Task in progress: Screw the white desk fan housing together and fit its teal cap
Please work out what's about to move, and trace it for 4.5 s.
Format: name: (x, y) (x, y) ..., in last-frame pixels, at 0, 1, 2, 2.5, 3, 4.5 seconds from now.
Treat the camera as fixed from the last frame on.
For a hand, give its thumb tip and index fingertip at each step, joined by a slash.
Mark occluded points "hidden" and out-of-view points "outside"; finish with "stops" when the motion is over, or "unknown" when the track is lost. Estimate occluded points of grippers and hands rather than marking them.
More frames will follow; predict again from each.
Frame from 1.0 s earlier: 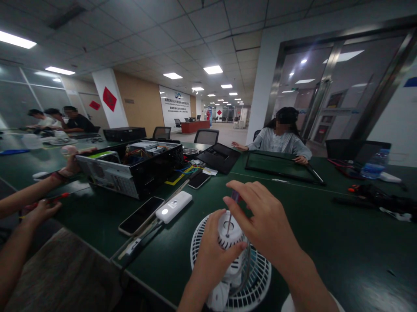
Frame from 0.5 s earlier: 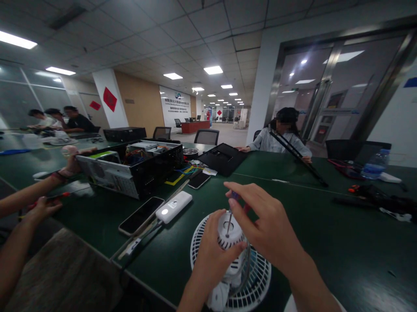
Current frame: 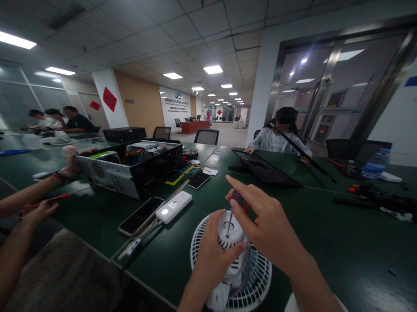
blue-handled screwdriver: (232, 212) (237, 211) (241, 208) (279, 210) (298, 239) (301, 237)
teal round fan cap: hidden hidden hidden (275, 239) (275, 239) (227, 227)
left hand: (239, 240)/(227, 211) (240, 241)/(228, 212) (239, 242)/(227, 212) (238, 241)/(227, 212) (238, 241)/(226, 212) (241, 240)/(216, 206)
right hand: (234, 198)/(223, 179) (237, 197)/(230, 183) (240, 190)/(237, 183) (269, 193)/(270, 188) (277, 222)/(278, 219) (230, 226)/(220, 227)

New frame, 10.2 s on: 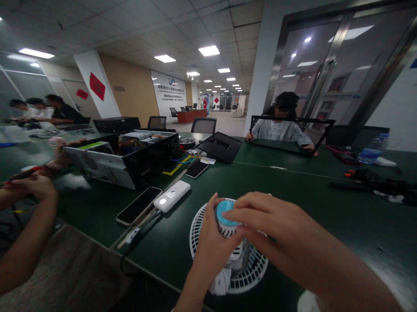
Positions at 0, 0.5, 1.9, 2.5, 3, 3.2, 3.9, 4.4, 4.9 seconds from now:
right hand: (252, 247)/(233, 243) (230, 217)/(221, 213) (224, 217)/(225, 213) (232, 211)/(220, 210) (224, 212)/(224, 211) (224, 201)/(222, 197) (232, 220)/(222, 218) (223, 200)/(223, 200) (230, 213)/(224, 211)

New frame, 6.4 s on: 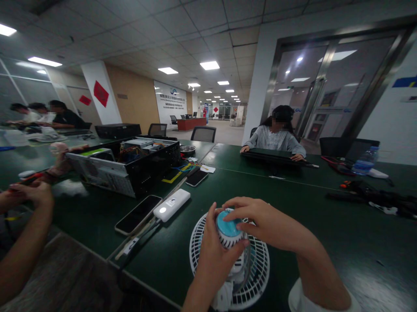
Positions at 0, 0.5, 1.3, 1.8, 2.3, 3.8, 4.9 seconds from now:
right hand: (240, 226)/(222, 225) (229, 227)/(224, 226) (238, 226)/(221, 223) (228, 227)/(225, 224) (228, 208)/(228, 210) (237, 225)/(221, 223) (240, 225)/(220, 223)

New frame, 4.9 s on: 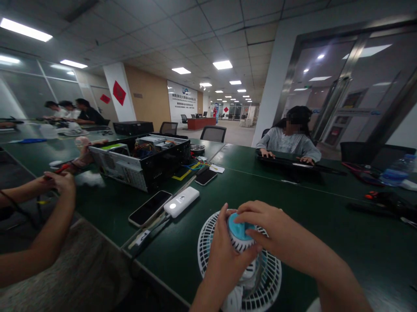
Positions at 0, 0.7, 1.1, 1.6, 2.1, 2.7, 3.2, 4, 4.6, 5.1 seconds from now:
right hand: (253, 229)/(231, 225) (242, 222)/(236, 225) (241, 215)/(235, 207) (250, 229)/(231, 225) (239, 229)/(239, 226) (252, 228)/(233, 225) (239, 222)/(236, 223) (246, 228)/(236, 224) (240, 215)/(234, 217) (248, 227)/(235, 230)

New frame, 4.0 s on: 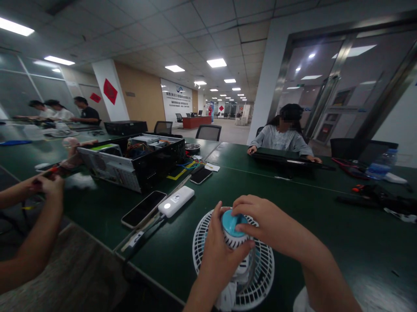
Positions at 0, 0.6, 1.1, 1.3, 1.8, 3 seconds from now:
right hand: (238, 224)/(229, 221) (232, 211)/(227, 214) (241, 223)/(228, 226) (232, 217)/(229, 218) (246, 225)/(224, 225) (242, 225)/(227, 225)

